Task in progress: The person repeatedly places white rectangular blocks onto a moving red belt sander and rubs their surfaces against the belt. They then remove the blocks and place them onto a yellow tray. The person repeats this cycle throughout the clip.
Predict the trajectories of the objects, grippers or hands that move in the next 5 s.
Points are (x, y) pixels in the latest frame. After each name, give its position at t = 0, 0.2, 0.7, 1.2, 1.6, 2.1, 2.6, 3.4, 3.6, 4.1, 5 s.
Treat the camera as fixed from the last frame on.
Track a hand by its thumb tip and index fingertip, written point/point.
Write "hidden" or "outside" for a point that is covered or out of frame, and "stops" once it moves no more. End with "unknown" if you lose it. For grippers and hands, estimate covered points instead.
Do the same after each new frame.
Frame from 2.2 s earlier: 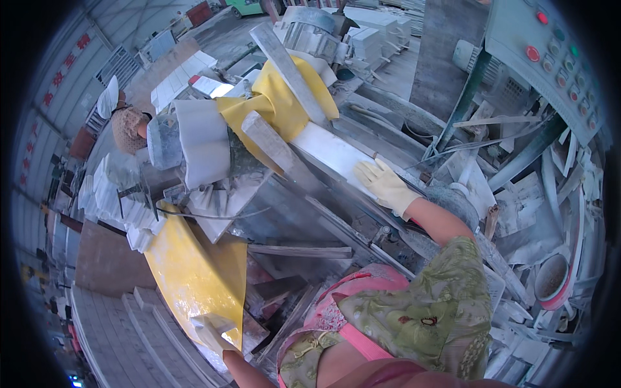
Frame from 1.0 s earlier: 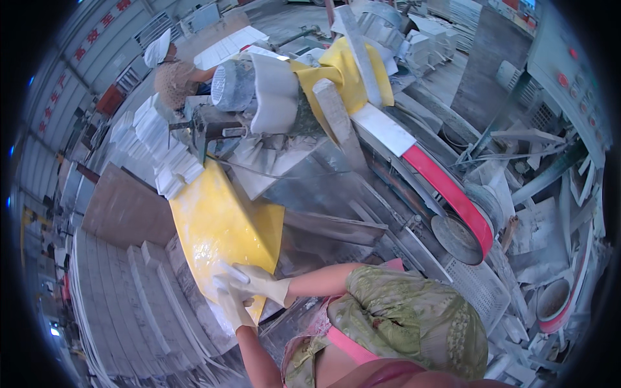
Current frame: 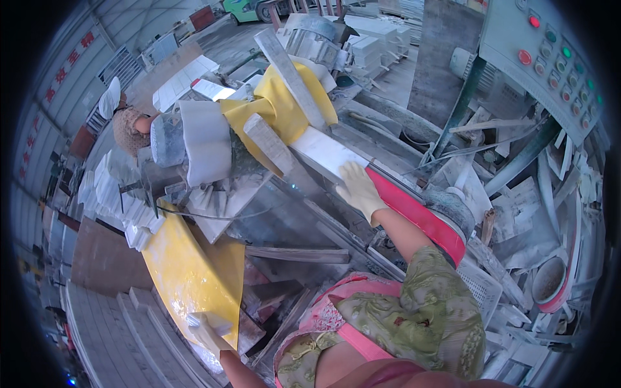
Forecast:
white square tile: (349, 166) (352, 166) (355, 167) (358, 168) (360, 169) (363, 172) (366, 173) (370, 177) (372, 178) (379, 184) (360, 170)

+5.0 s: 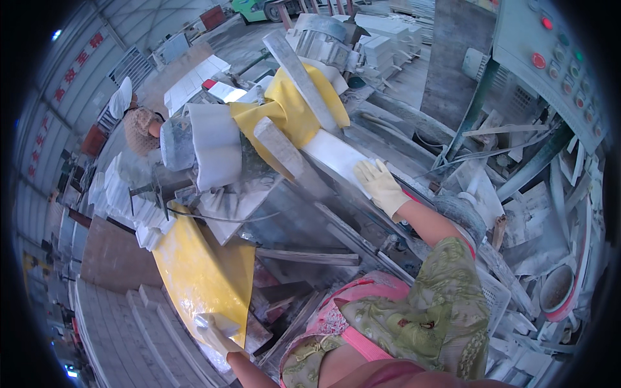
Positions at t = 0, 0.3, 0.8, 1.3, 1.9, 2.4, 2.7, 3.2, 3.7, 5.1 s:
white square tile: (371, 176) (364, 171) (326, 177) (217, 313) hidden hidden hidden hidden hidden hidden
white square tile: (340, 155) (340, 155) (340, 155) (340, 155) (340, 155) (354, 164) (356, 165) (353, 164) (354, 172) hidden
right hand: (370, 189)/(356, 169) (365, 185)/(350, 165) (324, 191)/(331, 184) (216, 322)/(213, 308) (262, 271)/(256, 263) (362, 185)/(348, 166) (358, 180)/(343, 163) (356, 181)/(344, 165) (362, 181)/(347, 164) (236, 295)/(230, 287)

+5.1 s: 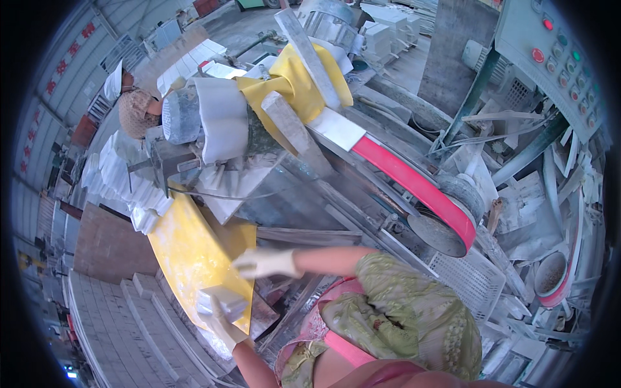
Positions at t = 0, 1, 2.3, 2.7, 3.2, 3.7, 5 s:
white square tile: (347, 135) (341, 130) (384, 159) (383, 160) (243, 264) hidden hidden
white square tile: hidden hidden (345, 132) (345, 132) (345, 132) (345, 132) (377, 161)
left hand: (213, 297)/(202, 298) (209, 301)/(199, 302) (208, 298)/(201, 298) (208, 297)/(201, 296) (210, 295)/(198, 297) (214, 291)/(190, 303) (209, 295)/(188, 307)
right hand: (240, 275)/(233, 268) (326, 138)/(330, 120) (387, 181)/(371, 159) (380, 167)/(373, 154) (236, 264)/(229, 263) (241, 286)/(231, 276) (373, 167)/(372, 147)

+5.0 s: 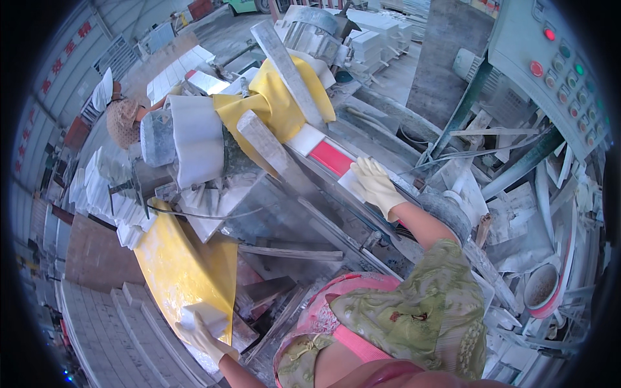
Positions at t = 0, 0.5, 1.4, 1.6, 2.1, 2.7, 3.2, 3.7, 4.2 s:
white square tile: (357, 182) (359, 184) (344, 174) (263, 240) (200, 313) hidden hidden hidden hidden
white square tile: (307, 140) (307, 140) (307, 140) (307, 140) (307, 140) (307, 140) (317, 152) (350, 172) (362, 176)
right hand: (354, 187)/(354, 165) (351, 199)/(347, 172) (342, 183)/(344, 180) (260, 233)/(263, 239) (200, 319)/(193, 303) (272, 212)/(279, 212) (308, 162)/(312, 141) (345, 193)/(345, 169) (331, 180)/(336, 160)

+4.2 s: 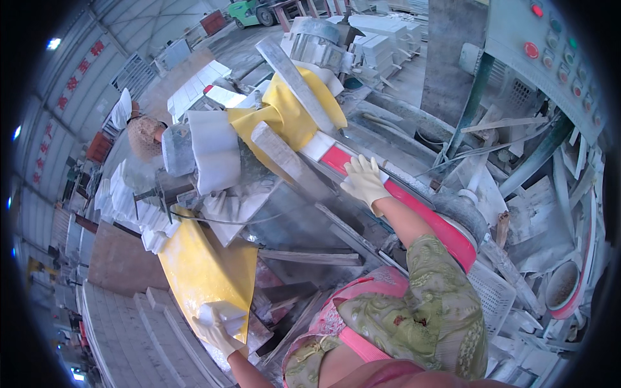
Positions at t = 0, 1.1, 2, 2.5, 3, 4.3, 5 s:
stack of white square tiles: (222, 317) (222, 317) (222, 317) (225, 319) (220, 314) (136, 230) (141, 219)
white square tile: (369, 178) (376, 189) (214, 304) hidden hidden hidden hidden
left hand: (212, 308)/(191, 315) (212, 308)/(193, 314) (220, 307)/(197, 316) (216, 308)/(199, 322) (224, 304)/(193, 323) (125, 234)/(134, 230) (137, 228)/(138, 223)
right hand: (345, 184)/(349, 165) (383, 200)/(371, 184) (220, 304)/(213, 291) (240, 325)/(221, 299) (240, 327)/(230, 300) (220, 306)/(210, 291) (217, 308)/(210, 293)

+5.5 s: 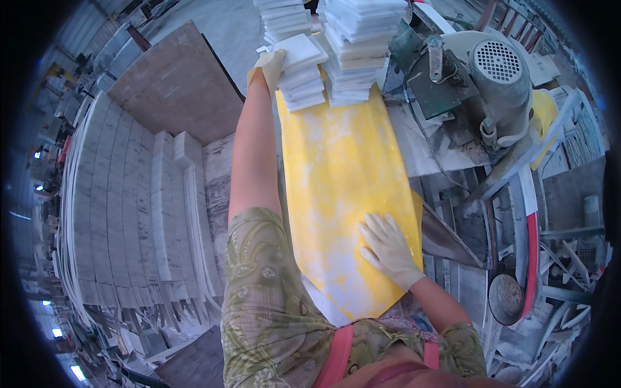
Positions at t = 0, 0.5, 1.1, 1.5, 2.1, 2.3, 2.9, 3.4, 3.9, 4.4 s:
stack of white square tiles: (297, 56) (303, 53) (306, 60) (310, 51) (299, 55) (301, 55) (297, 53) stops
left hand: (282, 52)/(275, 59) (319, 49)/(268, 42) (326, 56)/(285, 37) (325, 58)/(296, 45) (280, 54)/(273, 66) (279, 56)/(285, 64) (276, 56)/(281, 63) (249, 77)/(249, 77) (363, 253)/(360, 234) (322, 236)/(311, 222)
right hand: (366, 249)/(365, 226) (365, 248)/(364, 225) (363, 248)/(363, 228) (363, 248)/(363, 226) (362, 247)/(361, 227) (363, 247)/(363, 226) (360, 247)/(359, 227) (359, 248)/(356, 230) (363, 236)/(358, 219) (362, 157)/(357, 138)

